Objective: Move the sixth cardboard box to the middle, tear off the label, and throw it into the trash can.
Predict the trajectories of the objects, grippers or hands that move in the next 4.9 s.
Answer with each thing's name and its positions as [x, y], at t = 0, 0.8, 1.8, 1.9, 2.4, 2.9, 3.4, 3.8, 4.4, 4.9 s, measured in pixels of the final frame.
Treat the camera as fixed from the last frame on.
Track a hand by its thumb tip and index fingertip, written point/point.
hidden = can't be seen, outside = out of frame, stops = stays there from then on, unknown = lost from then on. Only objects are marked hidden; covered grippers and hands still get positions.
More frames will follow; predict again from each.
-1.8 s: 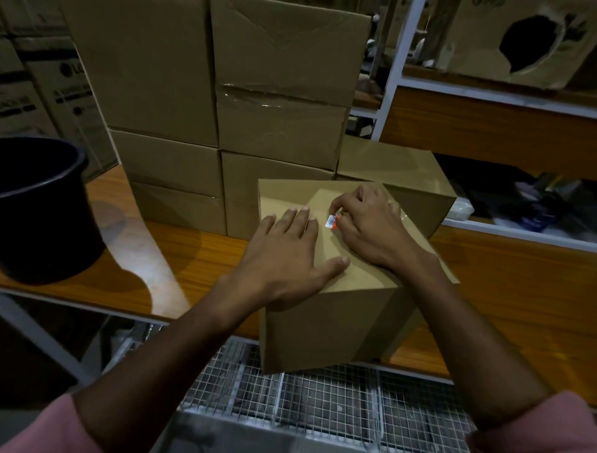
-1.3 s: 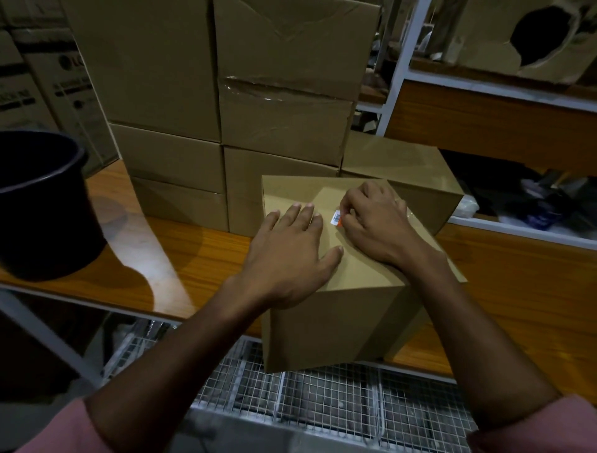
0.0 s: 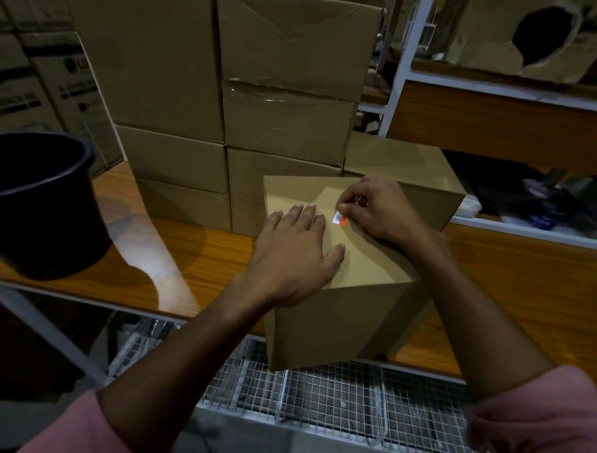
small white and orange label: [340, 218] [342, 195] [22, 145] [11, 151] outside outside [0, 179] [2, 177] [5, 176] outside
left hand: [341, 242]/[322, 207] [325, 223]/[317, 206] outside outside outside outside outside outside outside outside
right hand: [340, 205]/[337, 202] [355, 181]/[352, 182] [31, 129]/[37, 139] [22, 135]/[25, 148] outside [15, 145]/[27, 125] [4, 158]/[18, 158] [6, 167]/[17, 170] [6, 176]/[8, 176] [9, 179]/[12, 175]

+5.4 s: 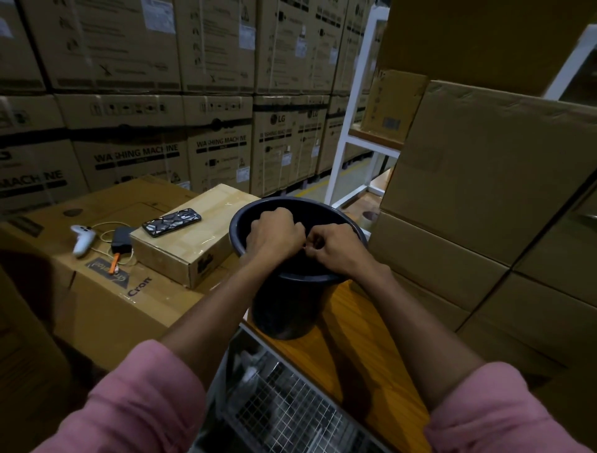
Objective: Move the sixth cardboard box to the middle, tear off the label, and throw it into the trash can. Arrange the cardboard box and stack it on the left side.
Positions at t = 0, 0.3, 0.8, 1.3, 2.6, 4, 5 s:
left hand: [297, 222]/[292, 237] [298, 228]/[292, 236] [301, 228]/[297, 233] [294, 228]/[290, 237] [302, 225]/[298, 229] [560, 297]/[536, 271] outside
right hand: [307, 249]/[309, 249] [308, 259]/[312, 259] [313, 274]/[300, 277] [317, 278]/[299, 281] [314, 251]/[306, 248] [573, 286]/[553, 276] outside

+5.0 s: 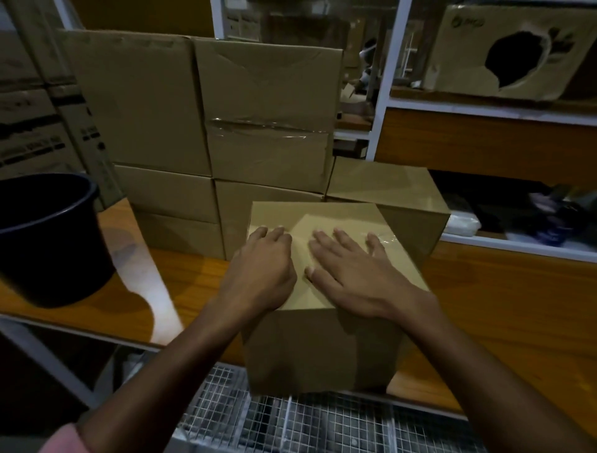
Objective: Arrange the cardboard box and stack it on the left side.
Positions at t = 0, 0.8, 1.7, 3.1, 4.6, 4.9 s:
plain brown cardboard box: [326, 297] [326, 297] [326, 297] [322, 306] [443, 295] [492, 277]
left hand: [286, 254]/[286, 236] [287, 253]/[287, 238] [286, 255]/[286, 241] [299, 304]/[277, 263] [397, 342]/[391, 242] [436, 321]/[453, 218]
right hand: [312, 266]/[308, 239] [303, 263]/[298, 239] [309, 270]/[310, 244] [336, 324]/[362, 271] [478, 345]/outside [524, 333]/outside

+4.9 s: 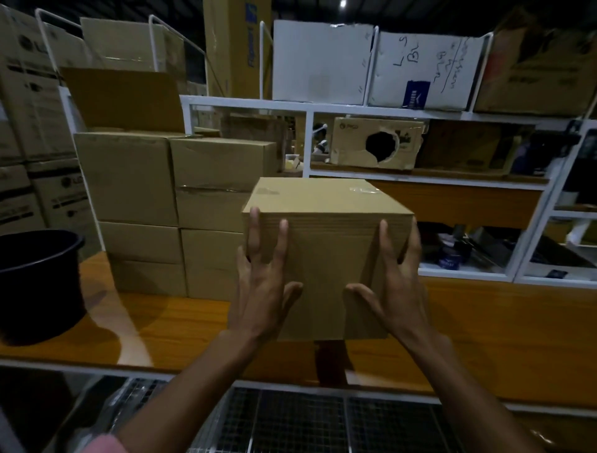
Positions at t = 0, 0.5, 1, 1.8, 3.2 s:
plain brown cardboard box: [326, 259] [343, 210] [323, 192] [313, 190] [309, 187]
left hand: [301, 286]/[284, 223] [307, 235]/[305, 167] [298, 209]/[294, 150] [286, 200]/[284, 152] [284, 208]/[277, 177]
right hand: [346, 288]/[384, 220] [356, 230]/[394, 171] [334, 205]/[362, 158] [325, 202]/[344, 165] [313, 204]/[326, 181]

